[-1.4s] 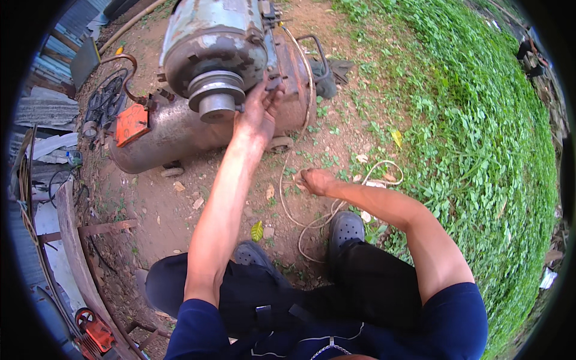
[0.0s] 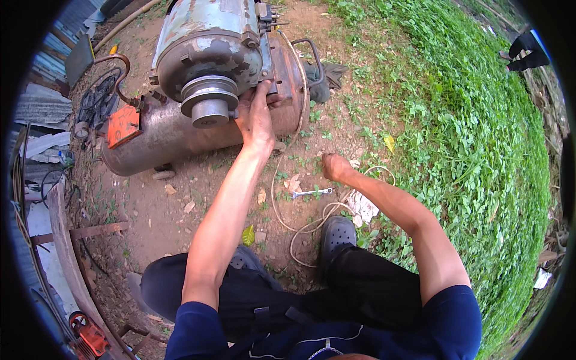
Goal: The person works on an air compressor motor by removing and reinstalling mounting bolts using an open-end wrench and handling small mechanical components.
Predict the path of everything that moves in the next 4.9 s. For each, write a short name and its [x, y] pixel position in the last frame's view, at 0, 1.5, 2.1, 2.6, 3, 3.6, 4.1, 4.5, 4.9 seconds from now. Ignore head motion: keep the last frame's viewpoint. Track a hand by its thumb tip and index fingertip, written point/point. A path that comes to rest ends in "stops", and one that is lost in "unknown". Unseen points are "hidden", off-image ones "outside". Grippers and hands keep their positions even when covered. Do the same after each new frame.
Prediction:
right hand: [326, 168]/[328, 162] [263, 81]/[270, 72] [270, 77]/[268, 68] [269, 76]/[274, 66] [268, 80]/[274, 70] [267, 81]/[272, 73] [267, 78]/[272, 69] [266, 79]/[271, 72] [268, 76]/[276, 70]

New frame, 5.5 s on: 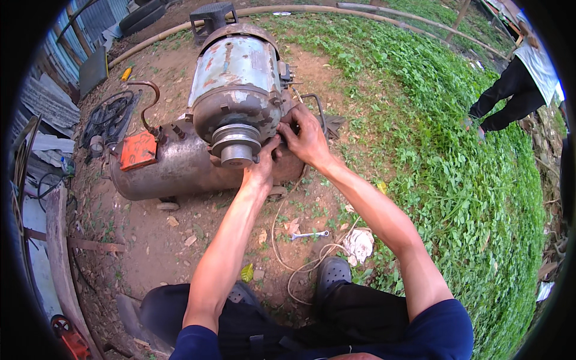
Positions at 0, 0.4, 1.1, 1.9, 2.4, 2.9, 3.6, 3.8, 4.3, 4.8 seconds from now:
silver combination wrench: [310, 235] [310, 235] [310, 235] [310, 235] [308, 234] [304, 223] [312, 131] [313, 129] [309, 132] [304, 145]
right hand: [279, 126]/[287, 122] [282, 129]/[282, 122] [281, 127]/[277, 117] [278, 124]/[279, 117] [307, 229]/[311, 224] [309, 228]/[307, 222] [305, 129]/[308, 132] [304, 127]/[305, 132] [300, 128]/[299, 129] [291, 135]/[291, 139]

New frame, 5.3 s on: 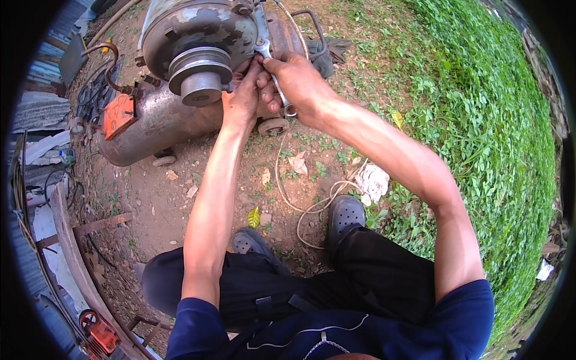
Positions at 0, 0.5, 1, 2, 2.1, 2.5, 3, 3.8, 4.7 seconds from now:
silver combination wrench: [276, 81] [286, 88] [299, 48] [291, 76] [298, 66] [298, 47] [274, 72] [299, 48] [293, 49]
right hand: [264, 61]/[259, 69] [276, 69]/[268, 78] [288, 45]/[288, 50] [285, 63]/[281, 60] [294, 56]/[286, 53] [291, 43]/[283, 43] [275, 61]/[272, 63] [296, 44]/[289, 48] [292, 47]/[285, 51]

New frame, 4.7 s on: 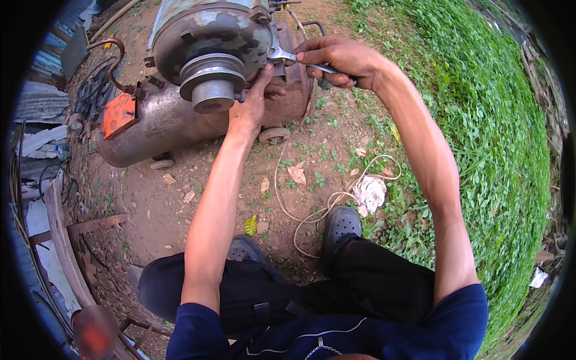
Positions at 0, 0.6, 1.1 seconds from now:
silver combination wrench: [313, 64] [276, 93] [313, 62]
right hand: [303, 59]/[295, 62] [274, 81]/[262, 87] [309, 59]/[303, 68]

